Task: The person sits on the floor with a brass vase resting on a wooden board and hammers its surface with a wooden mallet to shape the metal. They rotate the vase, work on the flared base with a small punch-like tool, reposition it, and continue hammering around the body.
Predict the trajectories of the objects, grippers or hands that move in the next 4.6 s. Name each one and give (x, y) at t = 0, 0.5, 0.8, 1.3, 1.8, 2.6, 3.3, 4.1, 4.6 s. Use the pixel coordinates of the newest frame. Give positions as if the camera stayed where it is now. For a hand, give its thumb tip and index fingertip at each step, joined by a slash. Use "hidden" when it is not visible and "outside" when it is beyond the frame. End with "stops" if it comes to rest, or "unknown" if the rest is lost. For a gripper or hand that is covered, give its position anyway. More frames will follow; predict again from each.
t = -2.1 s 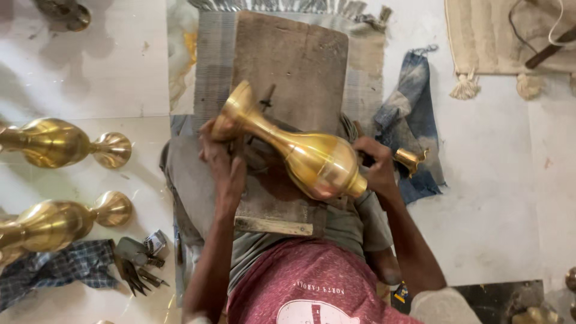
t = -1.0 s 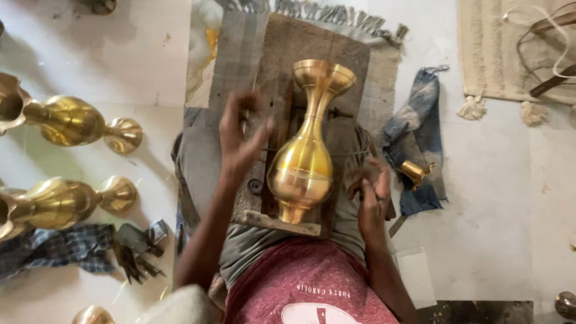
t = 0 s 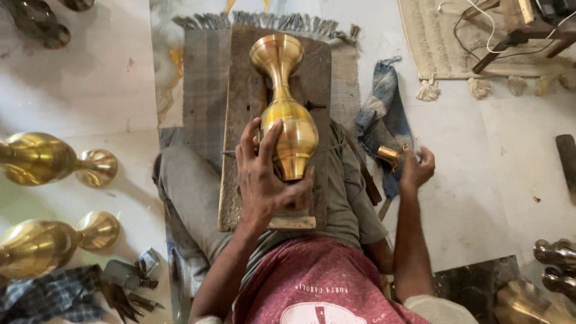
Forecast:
fluted flared brass vase mouth: (392, 156) (402, 153) (324, 237) (306, 231) (306, 229) (306, 227) (296, 229) (290, 216) (297, 202)
left hand: (308, 174)/(277, 123) (284, 198)/(276, 151) (323, 266)/(303, 210) (308, 241)/(300, 221) (308, 240)/(298, 220) (287, 231)/(281, 217) (304, 277)/(296, 263) (267, 239)/(261, 222) (339, 220)/(324, 222)
right hand: (407, 128)/(421, 133) (404, 149)/(405, 162) (320, 261)/(322, 256) (315, 273)/(338, 240) (316, 258)/(320, 229) (313, 243)/(313, 230) (313, 236)/(318, 228) (334, 75)/(338, 52) (279, 34)/(275, 55)

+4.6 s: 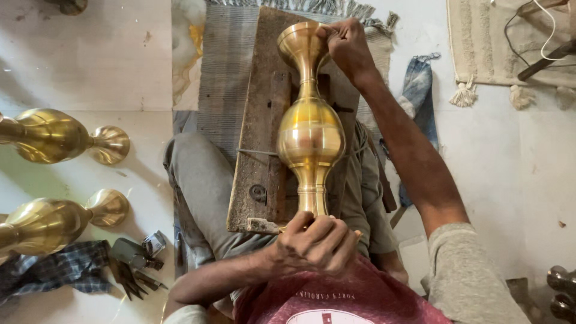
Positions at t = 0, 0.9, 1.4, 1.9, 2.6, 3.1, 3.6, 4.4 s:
fluted flared brass vase mouth: (312, 205) (308, 208) (304, 207) (309, 206) (312, 207) (314, 204) (310, 197) (308, 184)
left hand: (355, 229)/(338, 228) (329, 223)/(319, 235) (308, 220)/(308, 225) (300, 212)/(299, 231) (306, 216)/(303, 237) (313, 214)/(305, 233) (319, 203)/(306, 223) (324, 207)/(323, 205)
right hand: (313, 17)/(307, 40) (277, 32)/(305, 30) (280, 2)/(319, 27) outside/(309, 21) unknown

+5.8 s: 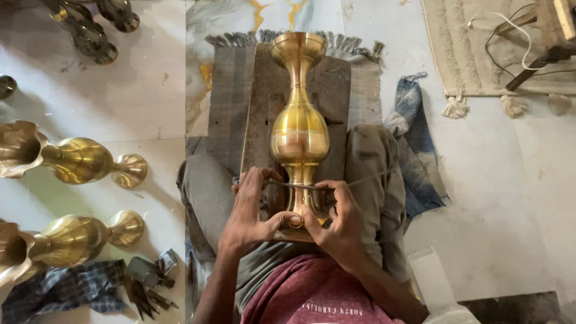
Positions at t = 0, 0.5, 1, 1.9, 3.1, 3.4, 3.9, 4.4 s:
fluted flared brass vase mouth: (301, 209) (301, 225) (304, 216) (303, 222) stops
wooden mallet stick: (384, 199) (384, 199) (384, 199) (365, 167) (346, 205) (354, 203) (370, 191) (345, 178)
small metal punch: hidden hidden hidden (182, 210) (321, 183) (321, 185) (324, 181) (320, 174)
thin grey cord: (301, 186) (307, 200) stops
left hand: (297, 217)/(275, 180) (280, 217)/(268, 205) (311, 239)/(312, 225) (203, 195)/(188, 200) (297, 193)/(320, 177) (297, 195)/(319, 180) (298, 194)/(318, 175) (299, 195)/(316, 171)
right hand: (306, 208)/(320, 187) (337, 229)/(331, 206) (305, 260)/(304, 247) (356, 153)/(357, 146) (348, 228)/(356, 222) (355, 227)/(363, 220) (364, 216)/(369, 209) (353, 203)/(358, 194)

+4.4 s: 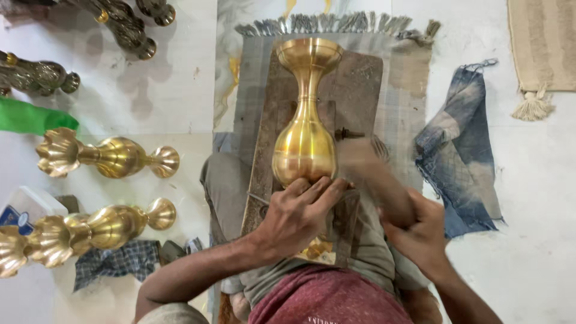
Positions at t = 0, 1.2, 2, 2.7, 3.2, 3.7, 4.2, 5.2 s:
brass vase body: (306, 133) (306, 133) (306, 133) (306, 133) (306, 133) (306, 133) (306, 133) (320, 124)
fluted flared brass vase mouth: (316, 248) (316, 248) (316, 248) (316, 248) (316, 248) (316, 248) (316, 248) (320, 227)
wooden mallet stick: (378, 183) (396, 184) (347, 185) (392, 190) (354, 179) (371, 174) (371, 176) (392, 227)
small metal punch: (343, 184) (341, 194) (341, 196) (342, 199) (339, 195) (335, 192) (320, 195) (289, 201)
left hand: (318, 204)/(338, 181) (317, 203)/(342, 185) (302, 207)/(321, 190) (318, 207)/(335, 192) (314, 200)/(327, 191) (312, 195)/(331, 185) (321, 193)/(331, 188) (295, 209)/(279, 185)
right hand: (382, 215)/(389, 205) (378, 219)/(388, 209) (384, 208)/(388, 192) (402, 215)/(412, 199) (404, 206)/(406, 187) (407, 206)/(405, 185) (413, 201)/(412, 183) (359, 251)/(365, 236)

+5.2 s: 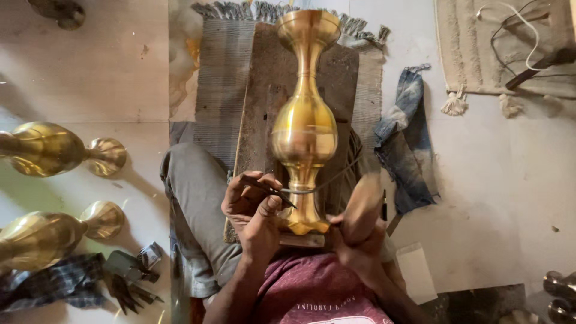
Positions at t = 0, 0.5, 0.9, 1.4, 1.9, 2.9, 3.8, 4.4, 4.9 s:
wooden mallet stick: (362, 210) (346, 190) (333, 195) (372, 181) (322, 172) (342, 154) (343, 164) (338, 145) (350, 159)
small metal punch: (270, 191) (325, 170) (325, 179) (321, 179) (317, 175) (310, 167) (308, 168) (307, 169) hidden
left hand: (277, 198)/(258, 175) (305, 177)/(326, 161) (293, 192)/(326, 172) (293, 190)/(321, 171) (281, 189)/(308, 168) (285, 184)/(303, 170) (292, 179)/(310, 165) (291, 171)/(304, 161) (290, 176)/(303, 171)
right hand: (331, 236)/(335, 221) (325, 227)/(336, 220) (335, 229)/(348, 224) (359, 214)/(366, 202) (356, 204)/(363, 191) (368, 185)/(373, 167) (382, 184)/(389, 167) (387, 184)/(386, 163) (386, 175)/(383, 150)

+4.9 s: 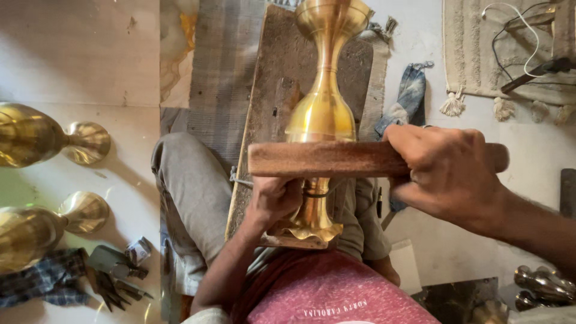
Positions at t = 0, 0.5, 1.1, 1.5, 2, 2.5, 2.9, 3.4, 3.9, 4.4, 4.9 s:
wooden mallet stick: (360, 159) (343, 154) (339, 220) (344, 190) (349, 188) (376, 159) (377, 149) (365, 170) (347, 169) (358, 157) (371, 149)
small metal punch: hidden hidden (268, 187) (323, 168) (332, 179) (328, 173) (324, 168) (317, 176) (319, 175) (322, 173) (325, 172)
left hand: (293, 171)/(308, 168) (284, 169)/(289, 161) (280, 194)/(264, 176) (300, 177)/(321, 159) (306, 183)/(331, 172) (293, 190)/(322, 168) (293, 189)/(316, 168) (287, 177)/(317, 166) (296, 183)/(322, 167) (294, 176)/(312, 166) (309, 175)/(329, 163)
right hand: (397, 178)/(396, 152) (392, 179)/(385, 160) (325, 241)/(337, 227) (318, 229)/(323, 225) (345, 217)/(356, 211) (368, 193)/(379, 179) (366, 197)/(376, 183) (369, 195)/(384, 184) (387, 185)/(395, 172) (392, 185)/(397, 169) (405, 178)/(410, 161)

